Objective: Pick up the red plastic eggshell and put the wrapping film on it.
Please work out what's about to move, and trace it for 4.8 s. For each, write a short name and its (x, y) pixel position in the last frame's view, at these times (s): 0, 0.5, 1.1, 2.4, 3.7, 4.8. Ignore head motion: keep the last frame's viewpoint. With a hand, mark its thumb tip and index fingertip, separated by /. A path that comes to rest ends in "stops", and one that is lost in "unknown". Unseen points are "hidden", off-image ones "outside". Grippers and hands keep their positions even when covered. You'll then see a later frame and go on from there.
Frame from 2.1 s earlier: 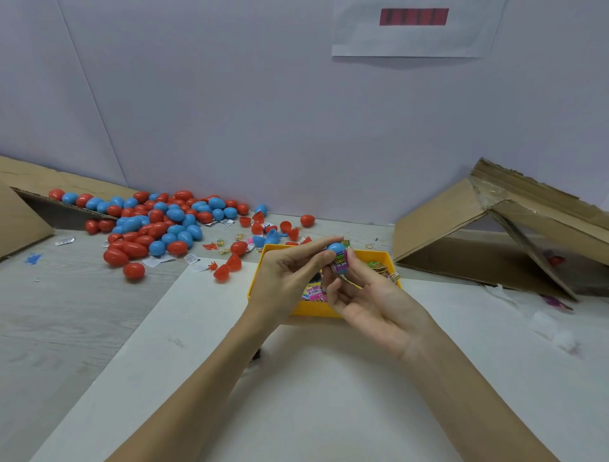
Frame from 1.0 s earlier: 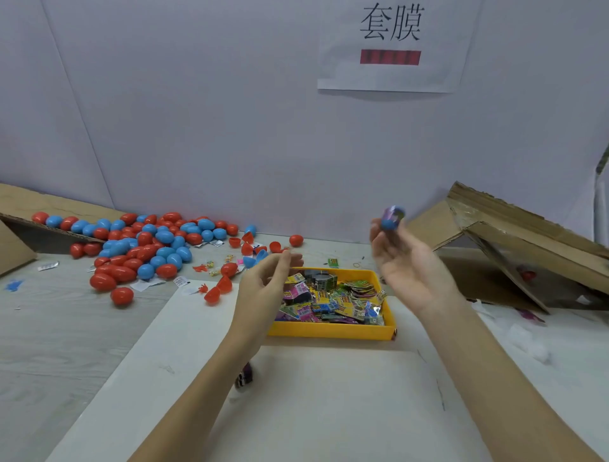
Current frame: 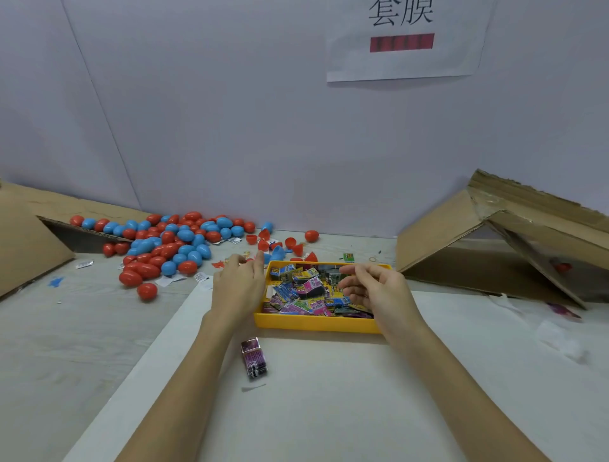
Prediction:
red plastic egg: (259, 259) (274, 253) (307, 270) (310, 283) (317, 276) (327, 278)
blue printed wrapping film: hidden hidden hidden (335, 281) (355, 277) (338, 273)
left hand: (255, 255)/(257, 262) (287, 257)/(277, 251) (296, 251)/(313, 278) (332, 283)/(331, 277) (325, 283)/(328, 260) (334, 285)/(339, 263)
right hand: (358, 267)/(342, 272) (332, 299)/(329, 308) (330, 299)/(327, 299) (339, 269)/(330, 261) (357, 268)/(355, 281) (343, 275)/(339, 272)

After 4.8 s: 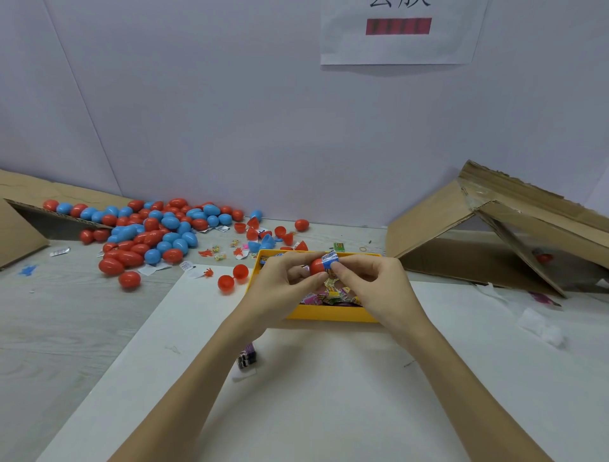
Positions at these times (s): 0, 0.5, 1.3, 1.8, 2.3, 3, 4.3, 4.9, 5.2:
red plastic egg: (320, 266) (318, 260) (318, 256) (319, 254) (326, 254) (325, 257) (328, 260) (327, 267) (328, 267)
left hand: (327, 274)/(332, 251) (324, 270)/(317, 253) (324, 261)/(322, 244) (326, 269)/(323, 234) (326, 261)/(336, 229) (324, 258)/(330, 235) (329, 269)/(329, 239) (328, 283)/(328, 259) (326, 284)/(328, 253)
right hand: (336, 263)/(331, 260) (336, 263)/(334, 249) (336, 260)/(336, 245) (335, 261)/(332, 250) (334, 252)/(319, 253) (331, 252)/(313, 263) (334, 254)/(322, 257) (315, 267)/(317, 260) (315, 271)/(323, 258)

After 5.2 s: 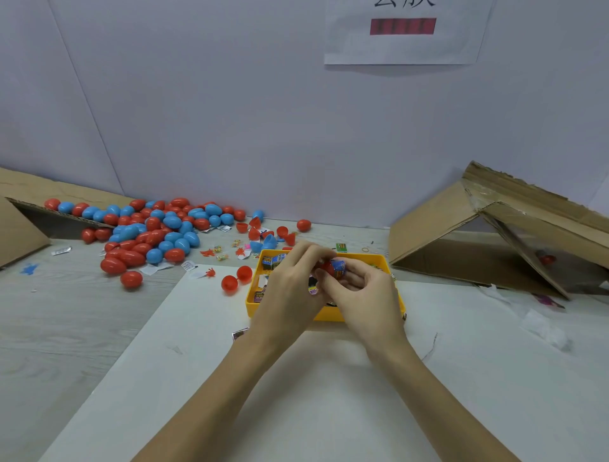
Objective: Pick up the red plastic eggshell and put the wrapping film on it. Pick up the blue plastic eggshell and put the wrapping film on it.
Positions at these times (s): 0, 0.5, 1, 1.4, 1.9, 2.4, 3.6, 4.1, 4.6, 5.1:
red plastic egg: (332, 268) (473, 182) hidden hidden hidden hidden hidden hidden hidden hidden
blue printed wrapping film: (339, 267) (467, 182) hidden hidden hidden hidden hidden hidden hidden hidden
bunch of red and blue plastic eggs: (208, 216) (208, 216) (208, 216) (208, 216) (214, 217) (224, 218) (256, 217) (241, 228) stops
blue plastic egg: hidden hidden hidden hidden hidden hidden hidden (257, 237) (330, 272) (328, 262)
left hand: (329, 285)/(331, 254) (332, 269)/(320, 253) (313, 263)/(307, 264) (267, 228)/(265, 235) (234, 225)/(231, 218) (237, 222)/(232, 223) (243, 220)/(255, 209) (261, 238)/(260, 226) (333, 281)/(340, 258) (332, 275)/(326, 235)
right hand: (319, 271)/(327, 259) (469, 176)/(456, 168) (357, 251)/(341, 248) (353, 261)/(338, 260) (353, 260)/(338, 259) (355, 260)/(339, 259) (354, 260)/(339, 257) (355, 261)/(339, 258) (344, 257)/(332, 252) (336, 264)/(331, 256)

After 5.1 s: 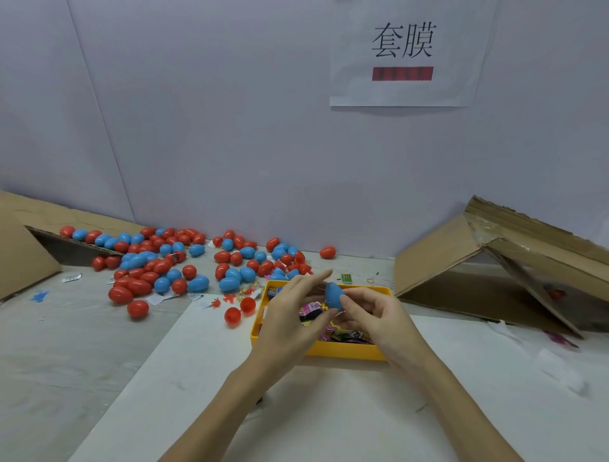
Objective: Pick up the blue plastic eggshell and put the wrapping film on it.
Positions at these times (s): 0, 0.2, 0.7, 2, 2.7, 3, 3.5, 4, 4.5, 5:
blue plastic egg: (333, 296) (333, 299) (333, 304) (310, 293) (312, 309) (306, 307) (308, 306) (319, 292) (324, 299) (326, 300)
yellow printed wrapping film: hidden hidden hidden hidden (335, 305) (332, 307) (333, 317) (347, 304) stops
left hand: (337, 309)/(331, 269) (341, 311)/(335, 282) (340, 314)/(336, 286) (306, 285)/(307, 279) (342, 309)/(334, 303) (328, 311)/(326, 305) (329, 315)/(329, 307) (322, 297)/(323, 274) (325, 300)/(326, 286) (327, 301)/(328, 285)
right hand: (341, 298)/(336, 289) (341, 300)/(331, 297) (343, 292)/(335, 306) (335, 318)/(339, 315) (338, 298)/(339, 295) (336, 300)/(336, 291) (336, 311)/(334, 309) (350, 295)/(347, 309) (351, 294)/(344, 308) (353, 291)/(344, 306)

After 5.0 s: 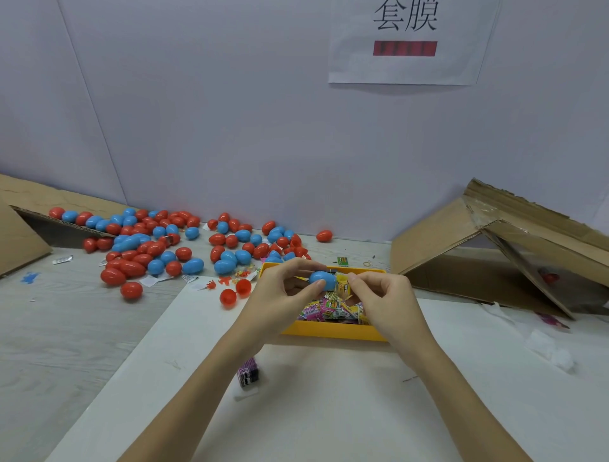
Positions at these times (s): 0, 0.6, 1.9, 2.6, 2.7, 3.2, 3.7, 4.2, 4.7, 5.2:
blue plastic egg: (323, 281) (323, 279) (328, 269) (331, 271) (332, 272) (329, 274) (331, 275) (336, 280) (329, 277) (328, 278)
yellow printed wrapping film: (343, 283) (335, 278) (335, 280) (336, 281) (337, 280) (330, 275) (337, 276) (341, 278) (333, 276) (331, 278)
left hand: (324, 282)/(325, 266) (323, 282)/(325, 258) (331, 279)/(336, 246) (327, 276)/(335, 250) (327, 276)/(337, 253) (317, 269)/(326, 252) (330, 285)/(327, 250) (330, 291)/(331, 266) (327, 291)/(329, 263) (328, 288)/(326, 253)
right hand: (351, 273)/(340, 288) (339, 280)/(338, 271) (338, 270)/(323, 267) (335, 267)/(316, 273) (336, 266)/(315, 274) (343, 268)/(320, 274) (347, 274)/(328, 272) (325, 282)/(334, 269) (324, 282)/(336, 258) (342, 278)/(332, 270)

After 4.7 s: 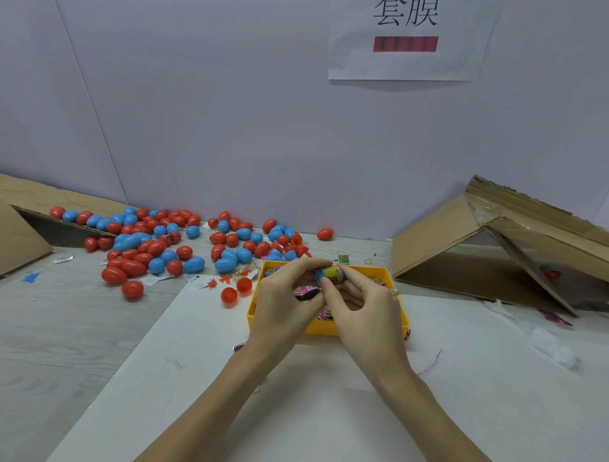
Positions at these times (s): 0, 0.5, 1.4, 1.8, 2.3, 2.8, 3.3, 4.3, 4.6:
blue plastic egg: (329, 275) (328, 277) (494, 199) hidden hidden hidden hidden hidden hidden
yellow printed wrapping film: (333, 274) (332, 277) (492, 206) hidden hidden hidden hidden hidden hidden
blue plastic egg: (226, 265) (226, 265) (226, 265) (226, 265) (262, 268) (303, 271) (323, 274) (328, 278) (306, 267)
left hand: (327, 289)/(329, 261) (328, 286)/(327, 251) (302, 260)/(310, 260) (284, 269)/(286, 266) (240, 259)/(241, 246) (309, 279)/(305, 260) (315, 269)/(325, 256) (328, 279)/(329, 260) (306, 269)/(306, 254)
right hand: (324, 280)/(336, 256) (342, 276)/(333, 269) (465, 203)/(460, 185) (386, 254)/(360, 261) (369, 259)/(348, 274) (364, 262)/(344, 277) (343, 270)/(332, 253) (338, 270)/(331, 273) (351, 280)/(343, 281)

